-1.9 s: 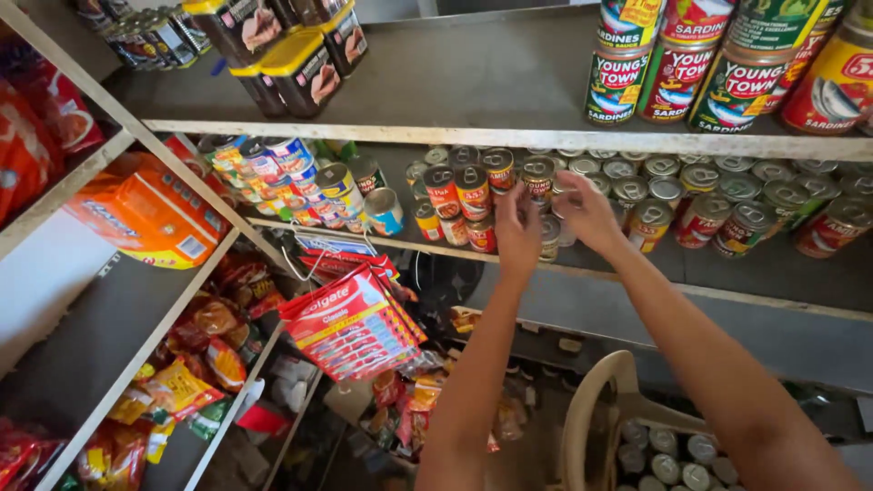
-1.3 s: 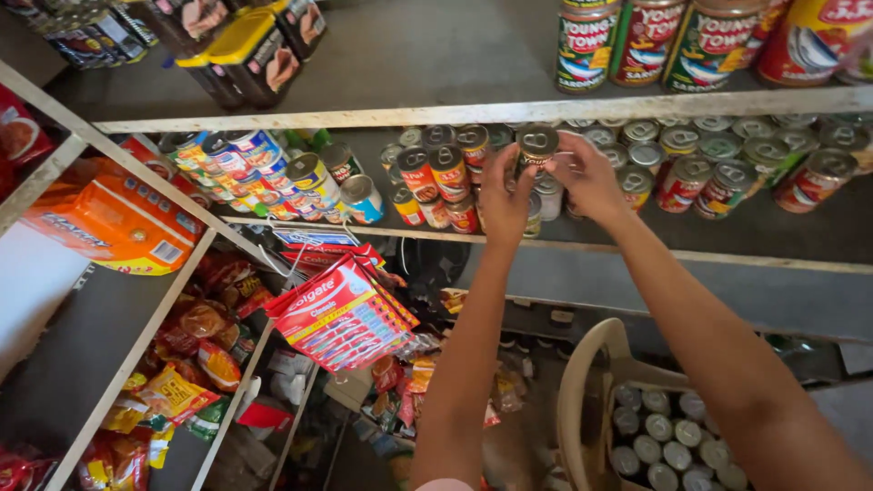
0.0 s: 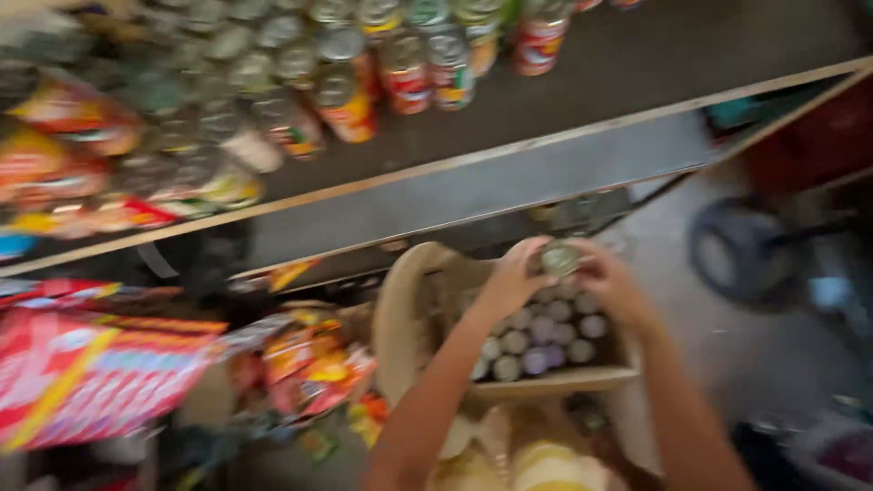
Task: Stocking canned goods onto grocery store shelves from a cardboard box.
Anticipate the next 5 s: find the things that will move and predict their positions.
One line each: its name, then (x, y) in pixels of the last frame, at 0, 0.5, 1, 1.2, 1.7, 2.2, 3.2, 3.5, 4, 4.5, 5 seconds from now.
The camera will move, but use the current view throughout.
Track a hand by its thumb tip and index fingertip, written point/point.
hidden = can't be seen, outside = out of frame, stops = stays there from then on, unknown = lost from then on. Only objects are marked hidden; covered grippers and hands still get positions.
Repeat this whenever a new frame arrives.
dark-labeled pull-tab can: (559, 259) (578, 286) hidden hidden hidden hidden hidden hidden hidden hidden hidden
white and green labeled can: (218, 180) (218, 180) (218, 180) (218, 180) (218, 180) (267, 200) (556, 241) (593, 292) (590, 343) hidden hidden
left hand: (554, 280)/(548, 238) (571, 293)/(574, 265) (566, 294)/(564, 274) (524, 277)/(520, 254) (338, 257)/(322, 232) (254, 237)/(214, 213) (559, 264)/(540, 222) (597, 312)/(586, 276) (581, 351)/(595, 326) (548, 289)/(540, 259) (270, 282)/(242, 255)
right hand: (574, 282)/(564, 244) (590, 295)/(582, 270) (563, 293)/(561, 277) (525, 268)/(520, 255) (350, 244)/(335, 225) (273, 215)/(267, 178) (554, 269)/(570, 214) (593, 313)/(602, 274) (586, 359)/(593, 333) (546, 285)/(543, 261) (271, 281)/(258, 254)

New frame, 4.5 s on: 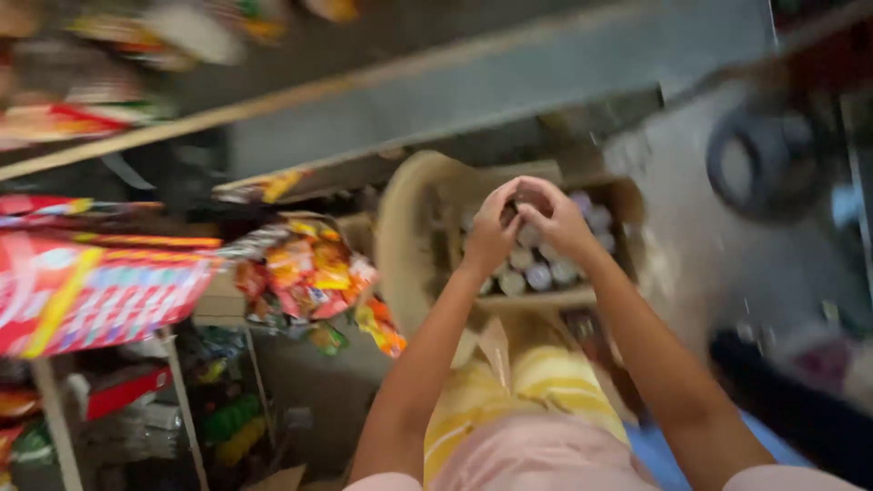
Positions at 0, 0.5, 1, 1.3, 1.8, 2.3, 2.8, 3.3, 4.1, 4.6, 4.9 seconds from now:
orange and yellow labeled can: outside outside outside outside (49, 119) (301, 95) (501, 201) (563, 232) hidden hidden hidden
left hand: (524, 213)/(517, 179) (182, 209)/(140, 176) outside outside outside (258, 167)/(203, 91) (489, 241)/(476, 194) (565, 246)/(562, 210) (529, 216)/(525, 192) (296, 230)/(280, 202) (93, 202)/(51, 169)
right hand: (523, 208)/(522, 181) (185, 207)/(166, 175) outside outside outside (272, 149)/(251, 81) (507, 224)/(508, 181) (567, 248)/(573, 217) (534, 216)/(531, 196) (320, 222)/(302, 191) (136, 189)/(90, 155)

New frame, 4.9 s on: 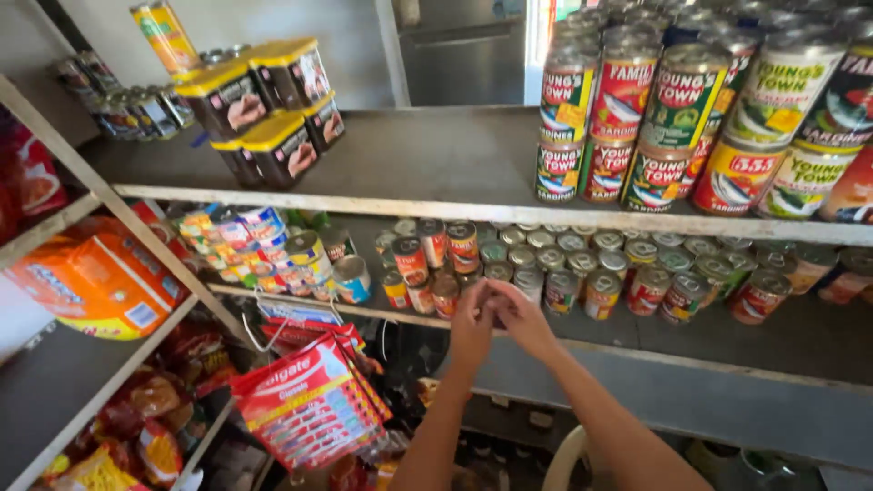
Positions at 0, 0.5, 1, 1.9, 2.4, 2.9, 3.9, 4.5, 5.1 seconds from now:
red and yellow sardine can: (462, 243) (459, 258) (613, 330) outside hidden hidden hidden hidden hidden
green and white sardine can: (481, 288) (481, 288) (481, 288) (481, 288) (481, 288) (481, 288) (492, 321) (682, 415) outside
left hand: (492, 300)/(484, 280) (466, 273)/(438, 248) (629, 349)/(610, 305) outside outside (597, 392)/(592, 366) (495, 334)/(473, 308) (687, 431)/(677, 385) outside
right hand: (497, 306)/(492, 283) (472, 273)/(476, 246) (621, 353)/(629, 311) outside outside (610, 398)/(597, 364) (494, 334)/(505, 321) (706, 427)/(706, 396) outside

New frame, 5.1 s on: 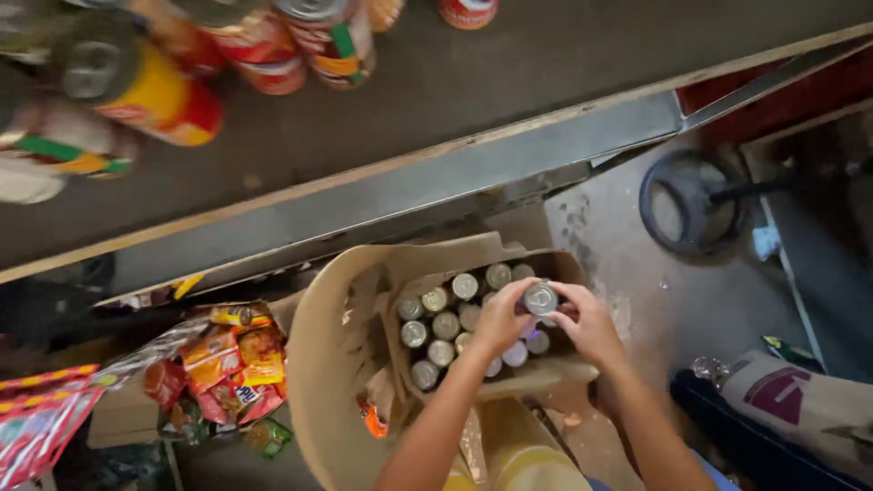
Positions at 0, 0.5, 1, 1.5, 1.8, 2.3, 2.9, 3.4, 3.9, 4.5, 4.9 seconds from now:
green and white sardine can: (540, 300) (531, 264) hidden hidden hidden hidden hidden hidden hidden hidden hidden
red-orange labeled can: outside outside outside outside outside outside (449, 240) (517, 317) (497, 326) hidden hidden
left hand: (531, 313)/(533, 277) (525, 279)/(526, 252) (402, 271)/(388, 239) outside outside outside (448, 309)/(413, 248) (537, 344)/(529, 309) (502, 345)/(496, 317) (324, 369)/(310, 341) outside
right hand: (549, 316)/(548, 284) (533, 277)/(541, 250) (413, 268)/(398, 247) outside outside outside (460, 293)/(468, 238) (539, 335)/(534, 305) (509, 344)/(508, 316) (322, 392)/(293, 362) outside

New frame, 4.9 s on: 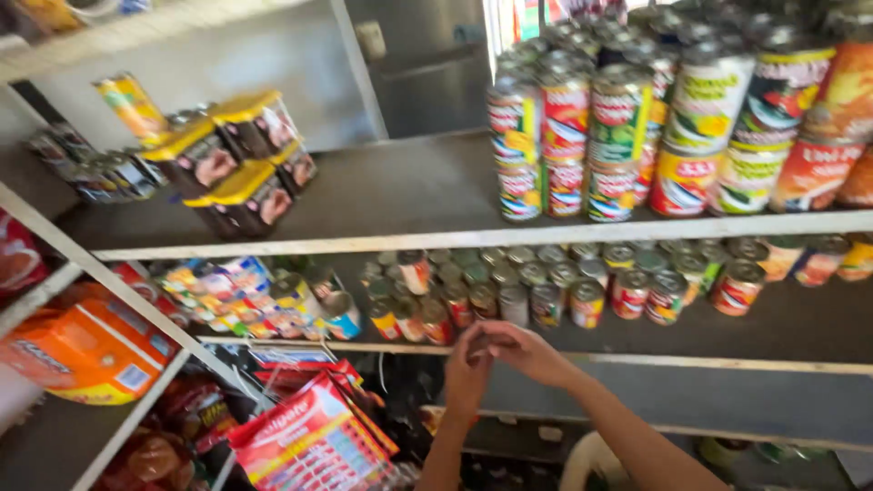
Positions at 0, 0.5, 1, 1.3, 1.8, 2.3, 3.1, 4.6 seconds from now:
red and white labeled can: (415, 271) (420, 280) (472, 275) (615, 335) (753, 489) outside hidden hidden
red labeled can: (436, 322) (436, 322) (436, 322) (436, 322) (436, 322) (436, 322) (436, 322) (526, 336)
left hand: (490, 349)/(479, 324) (410, 278)/(399, 263) (470, 290)/(452, 261) (618, 354)/(605, 311) outside/(750, 463) outside (697, 481)/(685, 465) (532, 356)/(514, 329)
right hand: (492, 352)/(482, 327) (443, 266)/(433, 261) (485, 283)/(485, 266) (639, 349)/(635, 319) outside/(775, 470) outside outside/(680, 483) (544, 354)/(542, 346)

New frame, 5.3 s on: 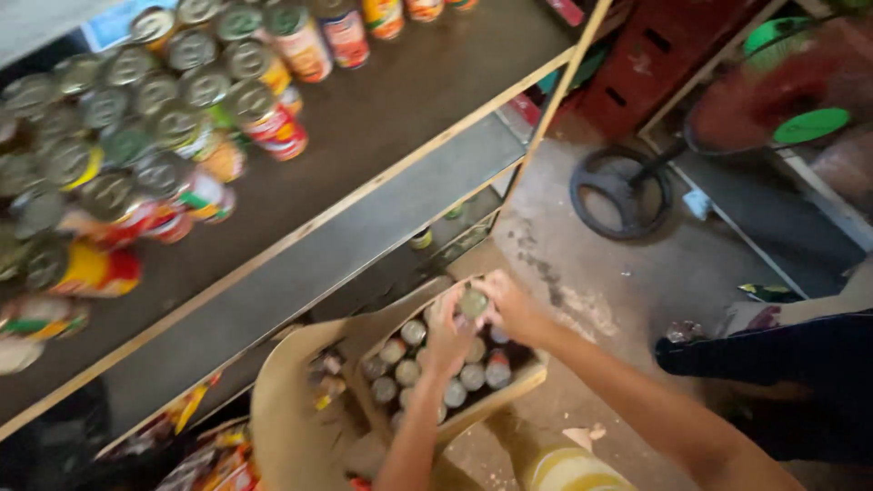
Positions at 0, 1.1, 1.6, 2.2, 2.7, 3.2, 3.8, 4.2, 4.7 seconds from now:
pale orange labeled can: outside outside outside outside outside (346, 317) (489, 336) hidden hidden
left hand: (483, 316)/(469, 283) (441, 304)/(425, 283) (120, 402)/(96, 388) outside outside (351, 358)/(307, 327) (496, 345)/(481, 317) (489, 337)/(479, 316) (422, 356)/(415, 340)
right hand: (487, 310)/(474, 280) (436, 299)/(426, 288) (139, 389)/(103, 376) outside (33, 443)/outside (373, 334)/(360, 300) (501, 346)/(491, 320) (493, 336)/(487, 324) (424, 357)/(415, 351)

